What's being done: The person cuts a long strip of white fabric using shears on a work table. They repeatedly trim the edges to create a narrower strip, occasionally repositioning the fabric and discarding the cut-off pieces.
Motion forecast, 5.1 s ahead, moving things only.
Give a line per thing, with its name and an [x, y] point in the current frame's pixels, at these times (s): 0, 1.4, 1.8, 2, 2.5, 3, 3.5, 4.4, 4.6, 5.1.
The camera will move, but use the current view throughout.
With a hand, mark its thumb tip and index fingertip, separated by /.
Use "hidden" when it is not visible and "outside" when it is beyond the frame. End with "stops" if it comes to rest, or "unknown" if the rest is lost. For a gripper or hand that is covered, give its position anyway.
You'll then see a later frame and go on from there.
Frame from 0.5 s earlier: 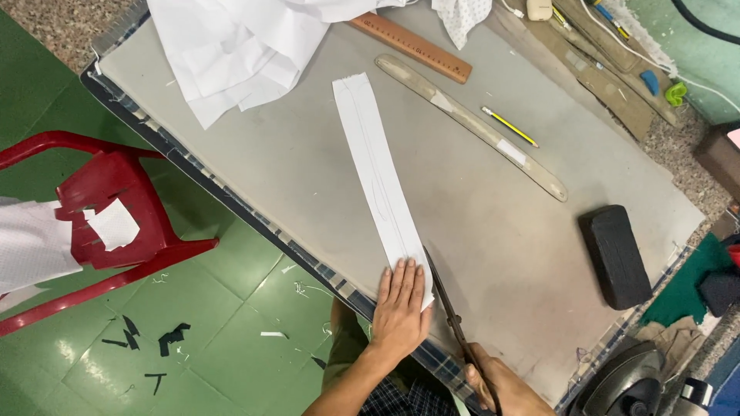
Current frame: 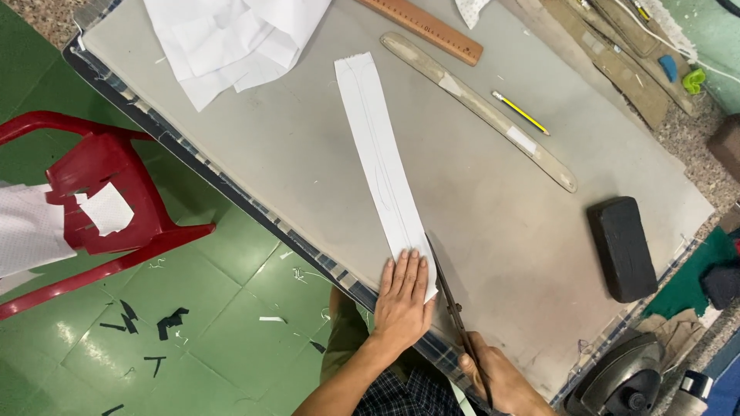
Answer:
right hand: [458, 355]/[454, 354] [453, 352]/[452, 346] [452, 350]/[449, 350] [451, 349]/[448, 351] [447, 342]/[449, 341] [451, 352]/[446, 348] [450, 347]/[448, 355] [454, 342]/[454, 345] [450, 342]/[451, 345] [447, 338]/[444, 343]

